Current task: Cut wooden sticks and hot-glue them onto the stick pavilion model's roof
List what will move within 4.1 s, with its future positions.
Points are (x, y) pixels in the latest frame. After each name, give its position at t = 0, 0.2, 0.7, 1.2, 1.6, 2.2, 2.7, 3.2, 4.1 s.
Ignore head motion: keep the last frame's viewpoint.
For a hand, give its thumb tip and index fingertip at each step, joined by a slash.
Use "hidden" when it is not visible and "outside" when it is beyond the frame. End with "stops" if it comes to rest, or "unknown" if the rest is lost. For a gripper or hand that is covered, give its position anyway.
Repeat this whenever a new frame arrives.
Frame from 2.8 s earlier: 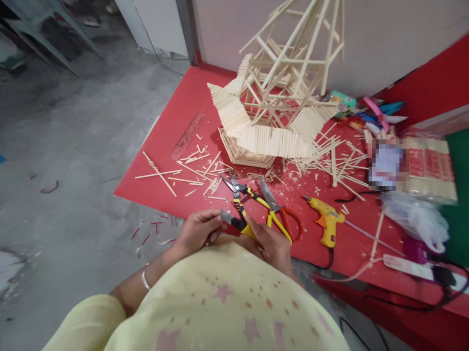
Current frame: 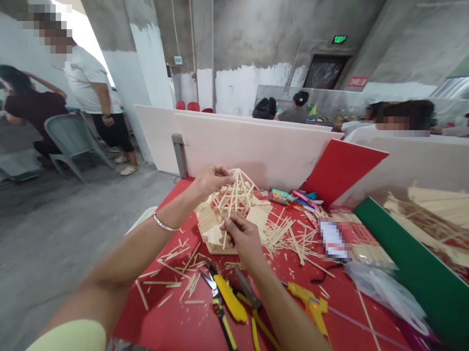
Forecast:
right hand: (226, 218)/(222, 220) (225, 217)/(222, 221) (229, 215)/(224, 217) (230, 215)/(228, 217) (231, 215)/(228, 218) (231, 215)/(227, 217) (233, 214)/(227, 213) stops

